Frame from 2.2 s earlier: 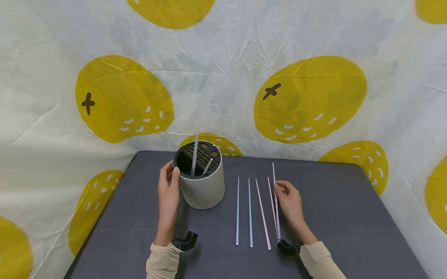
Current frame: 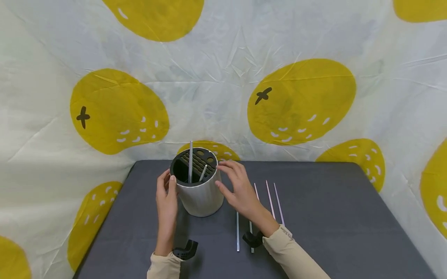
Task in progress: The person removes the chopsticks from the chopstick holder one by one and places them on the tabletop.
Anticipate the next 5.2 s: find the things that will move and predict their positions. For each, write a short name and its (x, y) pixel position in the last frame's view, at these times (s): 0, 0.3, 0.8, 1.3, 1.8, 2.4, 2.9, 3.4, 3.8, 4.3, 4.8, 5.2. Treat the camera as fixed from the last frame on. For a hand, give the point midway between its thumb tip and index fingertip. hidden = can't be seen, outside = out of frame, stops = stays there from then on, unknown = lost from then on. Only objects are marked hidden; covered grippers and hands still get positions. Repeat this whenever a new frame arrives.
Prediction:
pale green chopstick: (203, 174) (203, 174) (201, 175) (207, 168) (251, 157) (268, 179) (280, 198) (280, 207) (280, 209) (286, 208) stops
right hand: (219, 177) (211, 178) (206, 182) (213, 168) (258, 155) (274, 170) (283, 185) (282, 195) (282, 196) (288, 195) (293, 195) (288, 192)

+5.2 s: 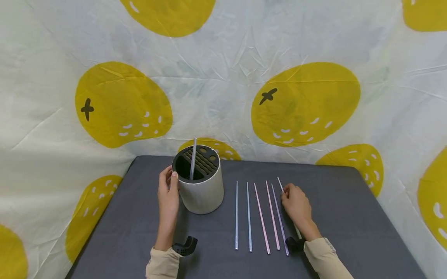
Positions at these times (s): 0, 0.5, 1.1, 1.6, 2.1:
right hand: (288, 193) (239, 188) (223, 180) (203, 164) (196, 162)

